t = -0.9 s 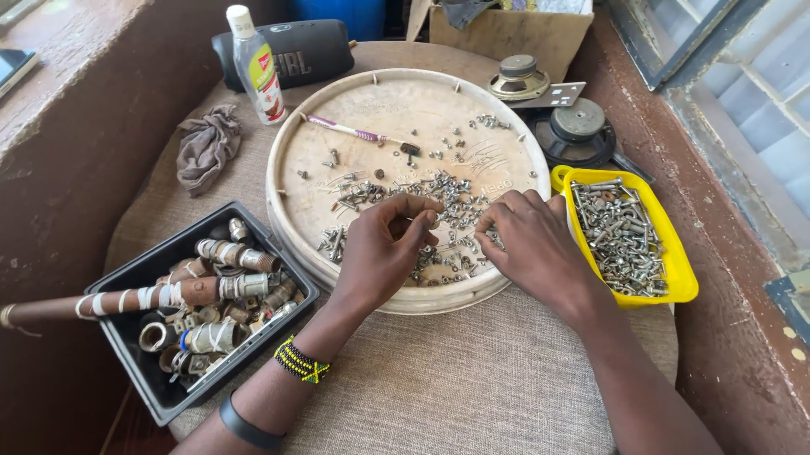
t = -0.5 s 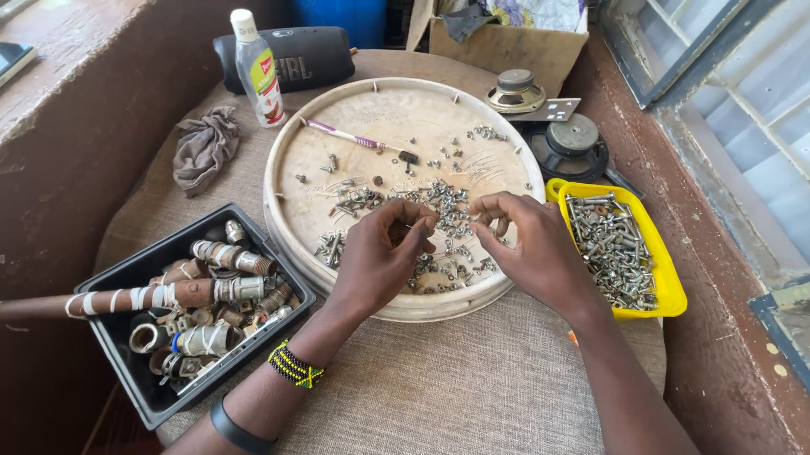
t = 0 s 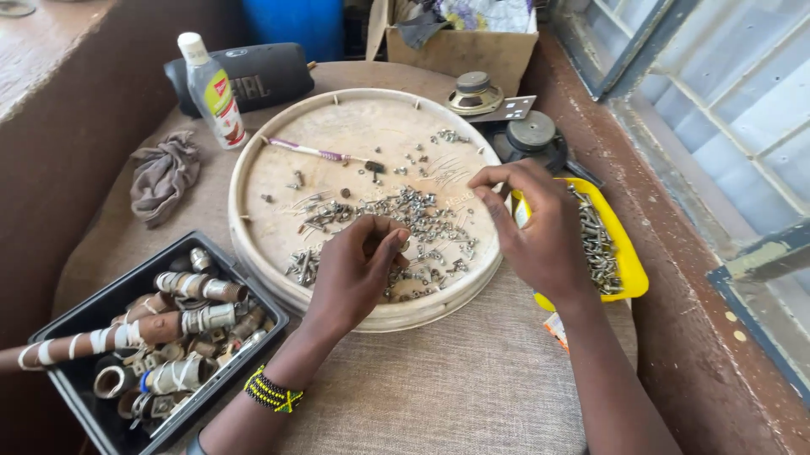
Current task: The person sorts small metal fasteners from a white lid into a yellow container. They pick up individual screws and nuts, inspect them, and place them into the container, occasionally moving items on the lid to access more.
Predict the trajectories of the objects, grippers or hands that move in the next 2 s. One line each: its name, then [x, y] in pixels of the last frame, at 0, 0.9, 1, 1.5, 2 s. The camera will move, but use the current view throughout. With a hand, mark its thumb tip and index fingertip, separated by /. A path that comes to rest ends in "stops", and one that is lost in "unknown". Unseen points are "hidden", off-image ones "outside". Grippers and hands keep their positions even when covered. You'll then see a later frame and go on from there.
small metal screw: hidden [404, 234] [408, 238] [455, 210] [543, 191]
right hand: [477, 187]/[470, 184] [448, 226]/[433, 214] [422, 240]/[410, 226] [460, 215]/[448, 206] [558, 194]/[543, 183]

